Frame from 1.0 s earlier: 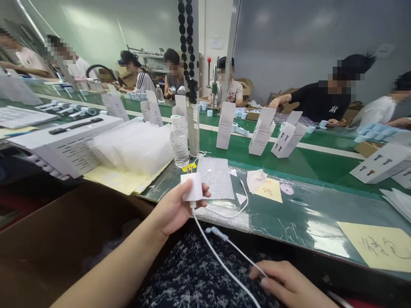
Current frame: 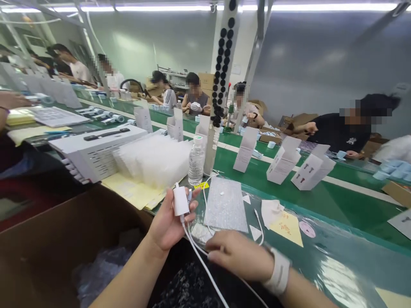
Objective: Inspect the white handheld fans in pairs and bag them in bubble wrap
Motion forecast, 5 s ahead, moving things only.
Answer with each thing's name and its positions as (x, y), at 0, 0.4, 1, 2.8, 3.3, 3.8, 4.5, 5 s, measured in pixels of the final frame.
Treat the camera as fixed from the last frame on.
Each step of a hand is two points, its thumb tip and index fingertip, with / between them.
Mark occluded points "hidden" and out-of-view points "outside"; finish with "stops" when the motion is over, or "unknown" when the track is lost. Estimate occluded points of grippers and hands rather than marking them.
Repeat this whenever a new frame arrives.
white charger with cable: (181, 201) (160, 187) (145, 192) (244, 285) outside (250, 298) (248, 267) (245, 255)
left hand: (176, 182)/(187, 191) (153, 182)/(164, 177) (149, 188)/(144, 167) outside/(255, 280) outside outside (262, 298)/(259, 269) (263, 280)/(262, 236)
right hand: (210, 253)/(205, 256) (222, 196)/(221, 201) (223, 171)/(225, 174) outside (263, 260)/(263, 274) (283, 260)/(282, 279) (279, 247)/(273, 254) (263, 246)/(249, 244)

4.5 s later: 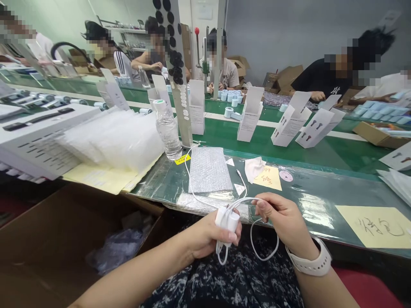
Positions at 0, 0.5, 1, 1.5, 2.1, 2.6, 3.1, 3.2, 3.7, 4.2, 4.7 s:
white charger with cable: (227, 222) (224, 214) (231, 229) (226, 215) (206, 189) (208, 189) (223, 221) (223, 228) (227, 232) (234, 221) (230, 220)
left hand: (237, 245)/(238, 221) (237, 231)/(239, 194) (245, 254)/(245, 230) (236, 236)/(236, 201) (202, 187)/(211, 179) (209, 184)/(210, 181) (235, 227)/(234, 215) (224, 233)/(237, 223) (235, 259)/(240, 236) (235, 213)/(243, 217) (233, 240)/(241, 217)
right hand: (254, 200)/(251, 206) (241, 202)/(230, 203) (241, 203)/(232, 207) (232, 209)/(224, 219) (219, 218)/(211, 216) (217, 236)/(210, 231) (234, 238)/(234, 243) (232, 235)/(236, 237) (249, 235)/(244, 241) (255, 195)/(260, 212) (240, 199)/(236, 195)

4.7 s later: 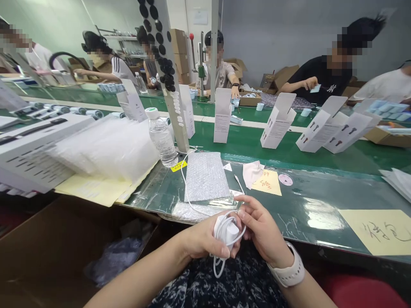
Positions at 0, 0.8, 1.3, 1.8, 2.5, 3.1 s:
white charger with cable: (227, 233) (232, 238) (234, 251) (233, 227) (235, 213) (261, 213)
left hand: (229, 258)/(238, 229) (239, 255)/(246, 228) (235, 279)/(247, 253) (246, 240)/(241, 207) (232, 209)/(233, 191) (208, 197)/(206, 196)
right hand: (237, 210)/(233, 204) (247, 233)/(250, 233) (242, 234)/(242, 229) (245, 217)/(234, 207) (227, 221)/(237, 194) (259, 206)/(254, 197)

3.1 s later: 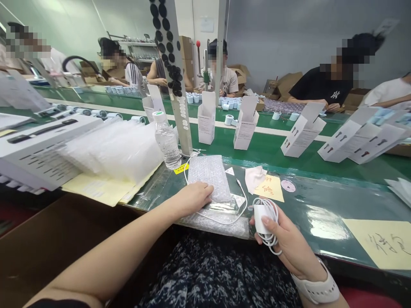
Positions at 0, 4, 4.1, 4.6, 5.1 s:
white charger with cable: (264, 219) (248, 262) (248, 256) (246, 253) hidden
bubble wrap bag: (209, 177) outside (278, 304) (273, 282) (285, 292)
left hand: (211, 201)/(208, 200) (247, 277)/(254, 266) (247, 274)/(254, 264) (249, 273)/(259, 263) (254, 295)/(258, 252)
right hand: (262, 212)/(256, 202) outside outside/(332, 299) (289, 292)/(292, 271) (299, 286)/(292, 288)

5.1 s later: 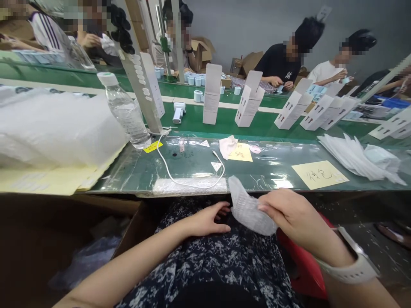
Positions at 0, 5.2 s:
pale handheld fan: (179, 112) (216, 124)
left hand: (233, 232)/(234, 205) (182, 116)/(179, 110)
right hand: (261, 205)/(258, 212) (216, 156)/(208, 152)

